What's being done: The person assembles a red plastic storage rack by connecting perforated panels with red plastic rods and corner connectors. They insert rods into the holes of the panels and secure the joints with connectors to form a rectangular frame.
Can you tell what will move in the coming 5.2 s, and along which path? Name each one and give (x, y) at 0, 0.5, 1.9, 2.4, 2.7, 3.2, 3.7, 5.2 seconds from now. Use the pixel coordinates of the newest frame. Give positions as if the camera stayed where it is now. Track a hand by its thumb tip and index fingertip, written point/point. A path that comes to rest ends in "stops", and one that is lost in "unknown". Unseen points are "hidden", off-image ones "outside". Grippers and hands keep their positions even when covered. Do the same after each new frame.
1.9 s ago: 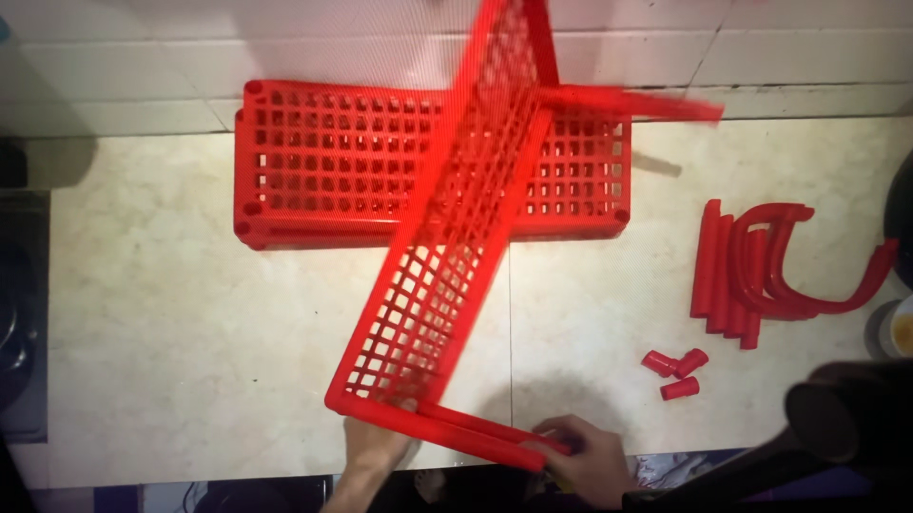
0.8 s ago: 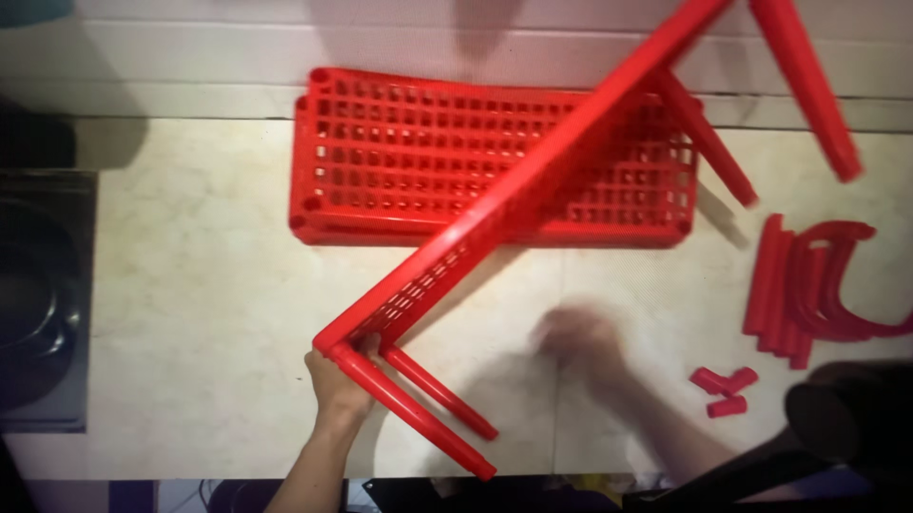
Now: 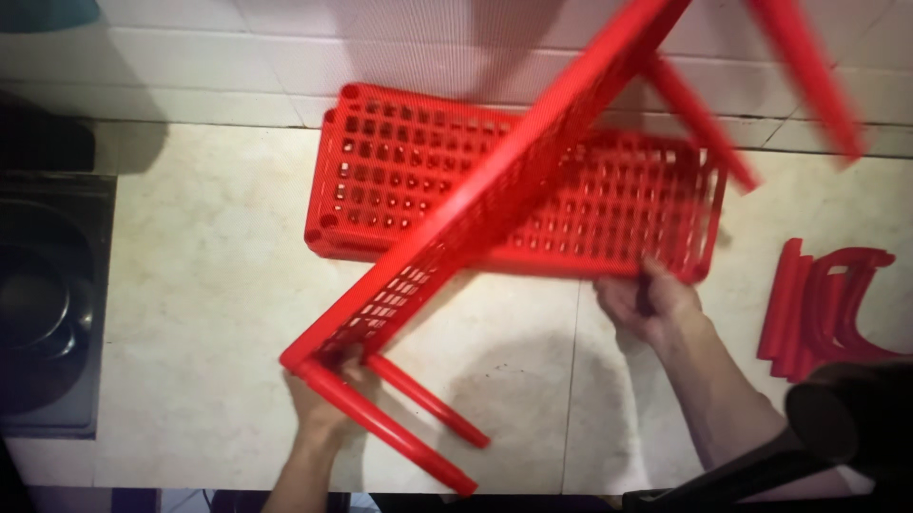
red perforated panel with rod legs: (496, 197) (481, 199) (423, 181) (454, 183) (492, 190) (560, 177) (559, 174) (570, 147)
red perforated shelf panel: (525, 188) (511, 181) (622, 208) (689, 295) (697, 322) (698, 311) (684, 315) (694, 322)
red plastic rod: (806, 68) (782, 65) (829, 35) (776, 66) (778, 86) (839, 111) (838, 117) (856, 110)
left hand: (354, 350)/(359, 349) (349, 349)/(351, 345) (323, 336)/(324, 328) (330, 336)/(328, 326) (347, 326)/(340, 322) (383, 285)/(378, 287) (385, 325)/(371, 329) (396, 294)/(441, 325)
right hand: (651, 253)/(626, 258) (660, 253)/(634, 261) (806, 251)/(767, 232) (890, 260)/(862, 247) (898, 250)/(872, 248) outside/(883, 217) (896, 254)/(857, 243) (576, 364)/(564, 353)

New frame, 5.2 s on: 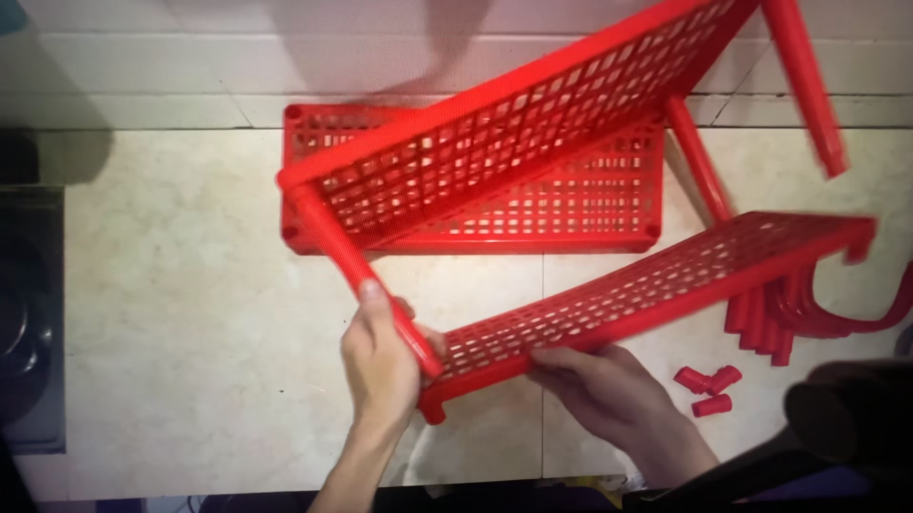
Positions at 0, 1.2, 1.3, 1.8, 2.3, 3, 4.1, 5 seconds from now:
red perforated panel with rod legs: (535, 128) (564, 123) (563, 123) (568, 119) (567, 122) (559, 116) stops
red perforated shelf panel: (649, 296) (680, 281) (680, 281) (684, 278) (681, 279) (674, 274) (680, 272) (683, 269)
red plastic rod: (807, 83) (831, 85) (829, 86) (833, 86) (827, 88) (824, 81) (839, 77) (847, 72)
left hand: (363, 284)/(412, 314) (406, 276)/(438, 311) (408, 278)/(439, 310) (418, 274)/(447, 309) (417, 275)/(446, 316) (400, 264)/(439, 310) (414, 267)/(445, 314) (436, 278)/(445, 309)
right hand: (550, 346)/(539, 336) (535, 347)/(523, 338) (509, 355)/(500, 352) (471, 365)/(468, 355) (468, 366)/(466, 356) (459, 367)/(456, 357) (468, 364)/(466, 353) (474, 362)/(468, 354)

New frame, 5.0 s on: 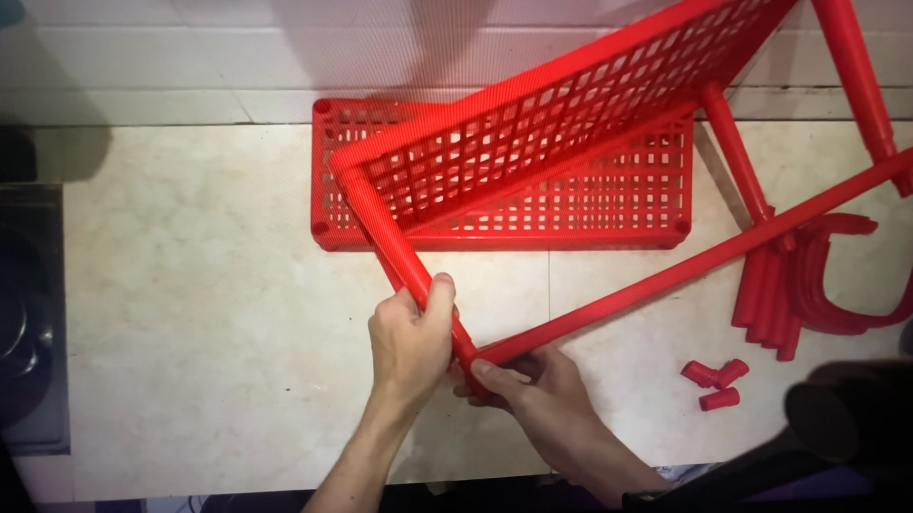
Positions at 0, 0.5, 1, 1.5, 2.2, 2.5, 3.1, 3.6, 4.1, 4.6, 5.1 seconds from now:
red plastic rod: (857, 71) (862, 69) (867, 64) (870, 58) (867, 58) (869, 57) (869, 56) (868, 56) (865, 54) (862, 56) (858, 55)

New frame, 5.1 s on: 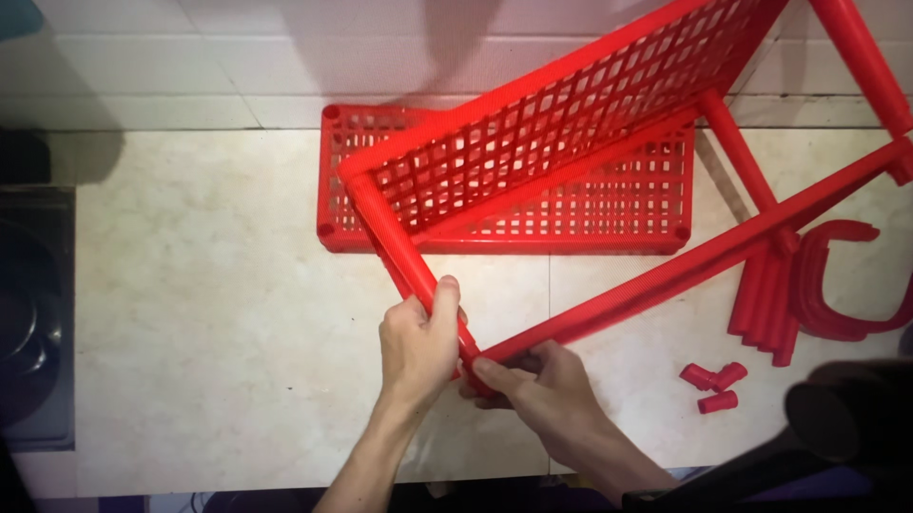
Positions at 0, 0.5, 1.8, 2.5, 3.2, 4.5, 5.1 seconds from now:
red perforated panel with rod legs: (565, 117) (567, 118) (526, 119) (479, 126) (440, 147) (423, 206) (416, 207)
red perforated shelf panel: (693, 266) (694, 269) (606, 289) (556, 312) (464, 344) (455, 396) (451, 398)
red plastic rod: (863, 60) (865, 65) (800, 101) (752, 145) (704, 167) (660, 202) (654, 212)
left hand: (446, 280)/(459, 320) (448, 284)/(460, 323) (352, 265)/(351, 295) (292, 234)/(242, 225) (760, 200)/(690, 249) (710, 260)/(668, 272) (696, 262)/(654, 293)
right hand: (481, 359)/(472, 360) (479, 357)/(480, 363) (633, 292)/(605, 301) (789, 256)/(768, 257) (722, 298)/(708, 286) (695, 322)/(691, 312) (686, 325)/(683, 319)

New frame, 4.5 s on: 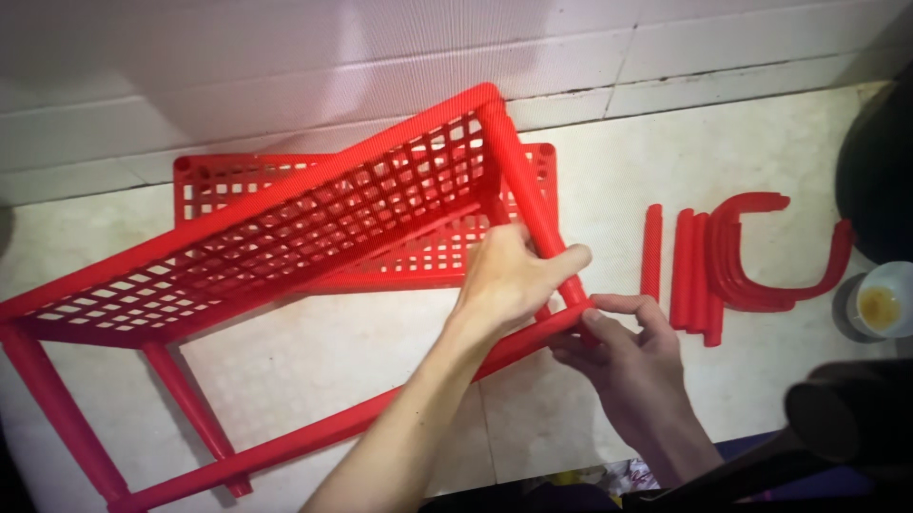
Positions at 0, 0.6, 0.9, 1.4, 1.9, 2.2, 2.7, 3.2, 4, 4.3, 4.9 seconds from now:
red perforated shelf panel: (364, 416) (362, 418) (362, 423) (360, 425) (365, 424) (367, 422) (369, 421) (371, 420) (384, 413) stops
left hand: (581, 255)/(554, 269) (575, 257)/(547, 291) (582, 260)/(555, 282) (578, 264)/(553, 293) (586, 263)/(560, 289) (587, 254)/(565, 290) (584, 259)/(564, 294) (588, 255)/(570, 294) (600, 210)/(594, 249) (578, 209)/(586, 253) (583, 197)/(580, 231)

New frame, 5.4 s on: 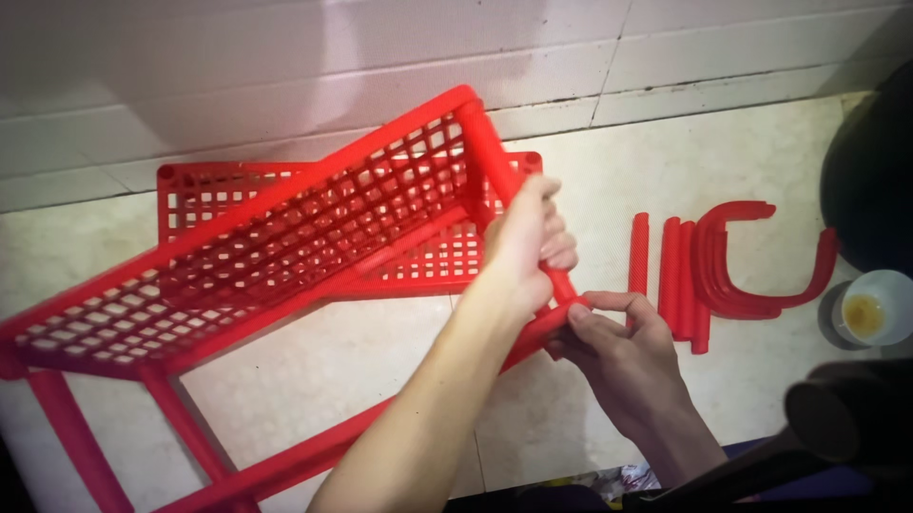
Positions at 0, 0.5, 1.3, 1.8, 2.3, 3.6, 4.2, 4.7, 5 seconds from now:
red perforated panel with rod legs: (282, 245) (270, 268) (275, 260) (269, 268) (249, 263) (255, 275) (258, 274) (253, 272) (251, 272)
red perforated shelf panel: (364, 425) (364, 439) (369, 440) (373, 450) (372, 451) (373, 446) (370, 449) stops
red plastic rod: (518, 202) (510, 212) (513, 211) (510, 216) (515, 233) (519, 228) (529, 239) (515, 233) (512, 235)
left hand: (551, 180)/(532, 218) (531, 195)/(532, 220) (531, 214)/(546, 230) (548, 208)/(526, 235) (552, 206)/(512, 242) (562, 210)/(519, 243) (563, 203)/(547, 232) (546, 199)/(513, 231) (543, 201)/(508, 235)

